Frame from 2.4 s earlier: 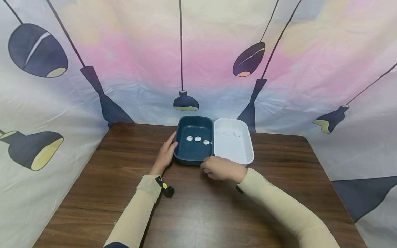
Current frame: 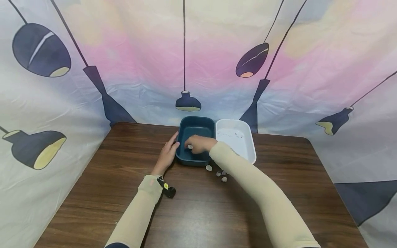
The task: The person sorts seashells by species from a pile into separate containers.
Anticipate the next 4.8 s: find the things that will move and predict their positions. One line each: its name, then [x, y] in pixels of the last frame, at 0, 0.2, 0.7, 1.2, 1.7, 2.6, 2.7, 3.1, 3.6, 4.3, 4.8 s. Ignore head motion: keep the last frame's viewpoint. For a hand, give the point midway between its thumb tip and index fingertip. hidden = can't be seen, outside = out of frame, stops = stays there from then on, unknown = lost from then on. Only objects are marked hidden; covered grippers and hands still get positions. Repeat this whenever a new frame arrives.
white ribbed seashell: [208, 167] [208, 167] [208, 167] [208, 167] [208, 167] [208, 167] [208, 167] hidden hidden hidden [207, 176]
right hand: [183, 149] [183, 149] [181, 146] [188, 145] [194, 154] [201, 172] [201, 174] [201, 176] [202, 175] [200, 179] [198, 178]

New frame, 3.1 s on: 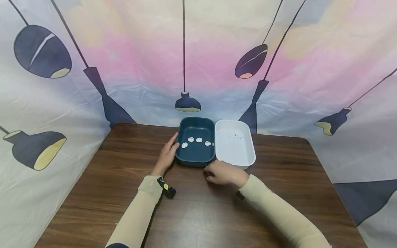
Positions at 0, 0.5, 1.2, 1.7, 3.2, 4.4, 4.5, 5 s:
white ribbed seashell: hidden hidden hidden [206, 176] [199, 149] [193, 146] stops
right hand: [201, 177] [201, 175] [200, 179] [197, 179] [189, 154] [184, 149] [185, 148] [192, 145]

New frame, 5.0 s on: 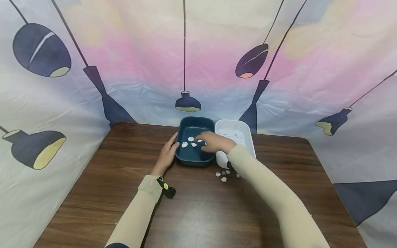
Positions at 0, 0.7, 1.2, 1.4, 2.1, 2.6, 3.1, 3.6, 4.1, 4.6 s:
right hand: [192, 145] [198, 148] [203, 153] [206, 156] [211, 178] [210, 178] [209, 178] [211, 179] [211, 179] [213, 171]

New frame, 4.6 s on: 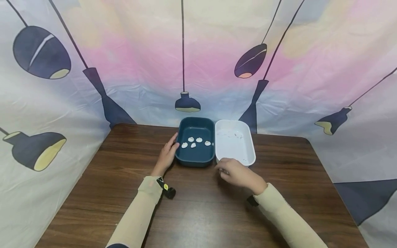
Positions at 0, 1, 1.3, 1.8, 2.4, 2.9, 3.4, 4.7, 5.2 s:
small grayish seashell: [221, 170] [227, 149] [225, 149] stops
right hand: [213, 171] [219, 151] [218, 150] [219, 150] [219, 157] [218, 165] [217, 176] [217, 180] [217, 172]

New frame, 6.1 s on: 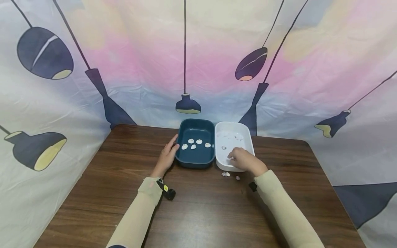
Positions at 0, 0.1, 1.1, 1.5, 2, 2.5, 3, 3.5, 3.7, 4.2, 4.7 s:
small gray-white seashell: [224, 174] [224, 174] [224, 174] [224, 174] [224, 174] hidden hidden hidden [224, 180] [224, 172] [228, 163]
right hand: [225, 160] [225, 162] [222, 159] [220, 166] [218, 178] [219, 180] [221, 183] [218, 183] [218, 183] [217, 175] [218, 164]

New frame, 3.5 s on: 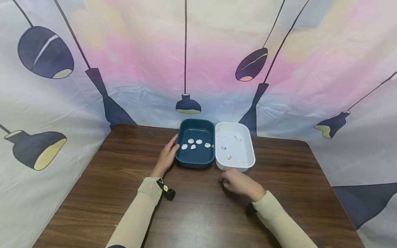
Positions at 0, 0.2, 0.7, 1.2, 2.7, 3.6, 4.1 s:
small gray-white seashell: hidden [224, 180] [224, 172] [227, 163] hidden [221, 153] [221, 153]
right hand: [218, 183] [218, 183] [216, 175] [217, 164] [214, 158] [219, 156] [222, 159]

